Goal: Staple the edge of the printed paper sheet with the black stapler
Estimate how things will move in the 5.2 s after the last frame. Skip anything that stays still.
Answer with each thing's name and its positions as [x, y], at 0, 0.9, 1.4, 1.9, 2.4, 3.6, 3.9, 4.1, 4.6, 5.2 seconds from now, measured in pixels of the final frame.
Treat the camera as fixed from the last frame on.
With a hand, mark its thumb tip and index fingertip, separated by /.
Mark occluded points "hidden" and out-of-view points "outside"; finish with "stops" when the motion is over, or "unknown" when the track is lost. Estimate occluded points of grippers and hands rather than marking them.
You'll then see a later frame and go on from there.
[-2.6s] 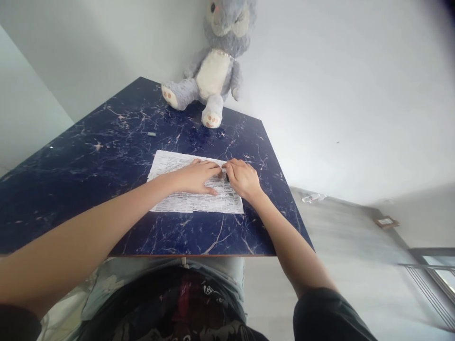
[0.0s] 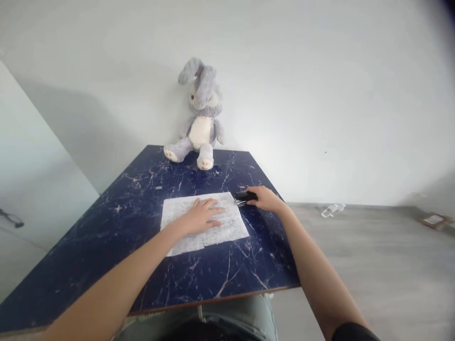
black stapler: [245, 198] [219, 206] [218, 204] [213, 205] [214, 196] [225, 208] [220, 206] stops
small strip of staples: [168, 189] [168, 189] [168, 189] hidden hidden hidden hidden hidden hidden [190, 192]
left hand: [221, 223]/[226, 211] [200, 190]/[198, 186] [195, 185]/[199, 194] [196, 185]/[198, 186] [200, 187]/[204, 192] [226, 220]/[218, 209] [183, 186]/[187, 184] [164, 192]/[168, 183] [166, 192]/[171, 187] [202, 194]/[199, 191]
right hand: [249, 202]/[247, 197] [220, 208]/[221, 205] [226, 209]/[221, 202] [223, 212]/[209, 201] [228, 202]/[213, 195] [224, 217]/[218, 216] [240, 192]/[240, 194] [245, 190]/[247, 192] [246, 190]/[244, 182] [218, 212]/[215, 200]

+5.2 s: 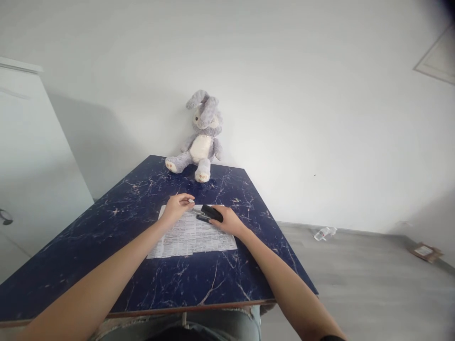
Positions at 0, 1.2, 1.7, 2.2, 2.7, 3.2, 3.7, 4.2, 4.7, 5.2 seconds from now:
black stapler: [210, 215] [215, 215] [209, 218] [240, 221] [177, 220] [208, 226] [216, 228] [204, 225] [245, 220] [232, 226]
printed paper sheet: [192, 231] [192, 231] [192, 231] [227, 228] [152, 236] [188, 233] [204, 236] [189, 236] [191, 235] [187, 234]
small strip of staples: [186, 201] [191, 210] hidden hidden hidden hidden hidden hidden hidden hidden
left hand: [197, 202]/[195, 200] [199, 216]/[201, 213] [202, 215]/[203, 206] [200, 203]/[201, 207] [237, 291]/[232, 287] [237, 283]/[232, 281] [203, 208]/[206, 207] [194, 212]/[196, 214] [195, 208]/[197, 210] [197, 213]/[201, 210]
right hand: [210, 221]/[208, 210] [215, 220]/[214, 214] [208, 224]/[209, 216] [236, 206]/[235, 198] [167, 209]/[167, 198] [200, 213]/[199, 201] [209, 210]/[207, 202] [210, 225]/[205, 215] [246, 219]/[239, 214] [229, 228]/[223, 216]

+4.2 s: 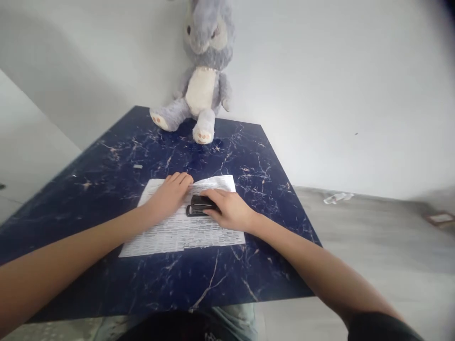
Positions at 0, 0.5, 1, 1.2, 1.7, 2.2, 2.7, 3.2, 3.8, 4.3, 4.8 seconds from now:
black stapler: [203, 206] [256, 196] [236, 206] [234, 202] [228, 205] [228, 206] [228, 209] [240, 192] [256, 174] [201, 186] [197, 185]
left hand: [189, 187]/[193, 190] [189, 184]/[193, 185] [192, 190]/[198, 185] [205, 219]/[219, 208] [208, 229]/[221, 216] [206, 230]/[218, 215] [205, 228]/[217, 215] [206, 230]/[222, 214] [206, 232]/[222, 211] [169, 168]/[178, 173] [167, 167]/[178, 171]
right hand: [209, 209]/[202, 195] [260, 198]/[250, 192] [236, 214]/[227, 198] [235, 212]/[226, 193] [231, 212]/[221, 201] [234, 212]/[222, 203] [234, 214]/[222, 207] [242, 199]/[233, 184] [255, 181]/[258, 173] [202, 192]/[203, 181] [212, 184]/[205, 171]

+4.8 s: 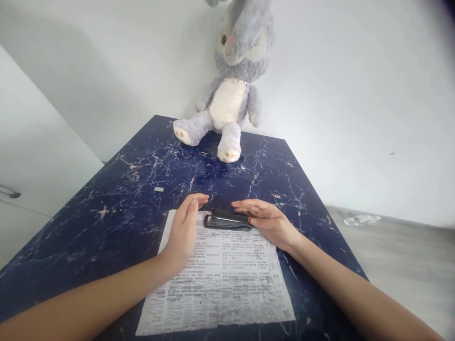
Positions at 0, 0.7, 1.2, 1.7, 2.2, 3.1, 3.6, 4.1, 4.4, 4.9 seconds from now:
black stapler: [228, 219] [233, 225] [248, 207] [235, 224] stops
small strip of staples: [159, 189] [159, 189] [159, 189] [159, 189] [159, 189] hidden hidden hidden [199, 215] [202, 219]
left hand: [197, 197]/[207, 199] [200, 192]/[215, 196] [200, 211]/[200, 208] [220, 240]/[235, 242] [231, 261]/[241, 264] [160, 194]/[171, 190] [196, 201]/[207, 204] [210, 217]/[214, 221] [209, 222]/[213, 218] [208, 223]/[211, 221]
right hand: [249, 221]/[241, 203] [253, 242]/[239, 239] [253, 216]/[251, 205] [242, 244]/[243, 230] [247, 259]/[235, 262] [270, 189]/[268, 176] [263, 198]/[255, 194] stops

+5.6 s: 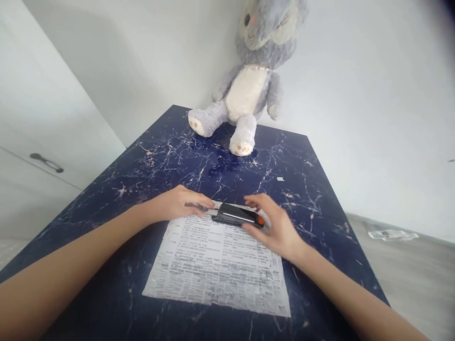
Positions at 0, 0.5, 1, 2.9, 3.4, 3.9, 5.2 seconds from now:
black stapler: [240, 216] [232, 229] [281, 226] [146, 189] [228, 209] [280, 190] [293, 210]
printed paper sheet: [220, 256] [220, 256] [261, 260] [112, 231] [202, 249] [214, 230] [214, 230]
left hand: [204, 212]/[215, 210] [221, 240]/[222, 217] [202, 186]/[207, 189] unknown
right hand: [249, 220]/[247, 204] [234, 240]/[228, 226] [285, 235]/[279, 218] [147, 201]/[155, 194] [229, 219]/[230, 213] [276, 196]/[280, 189] [300, 216]/[293, 207]

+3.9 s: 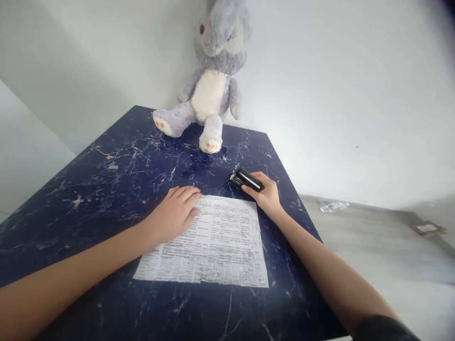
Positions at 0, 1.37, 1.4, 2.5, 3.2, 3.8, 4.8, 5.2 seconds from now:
black stapler: [246, 180] [258, 196] [257, 197] [254, 203] [245, 207] [242, 213] [249, 211] [247, 217]
left hand: [198, 208]/[203, 198] [171, 199]/[186, 186] [171, 199]/[186, 187] [180, 198]/[190, 185] [213, 243]/[231, 229] [205, 242]/[227, 225] [208, 242]/[227, 226] [210, 241]/[227, 219]
right hand: [243, 185]/[246, 180] [264, 200]/[258, 194] [264, 201]/[257, 194] [252, 209]/[245, 201] [245, 203]/[240, 207] [246, 207]/[241, 214] [224, 222]/[228, 207] [239, 224]/[233, 205]

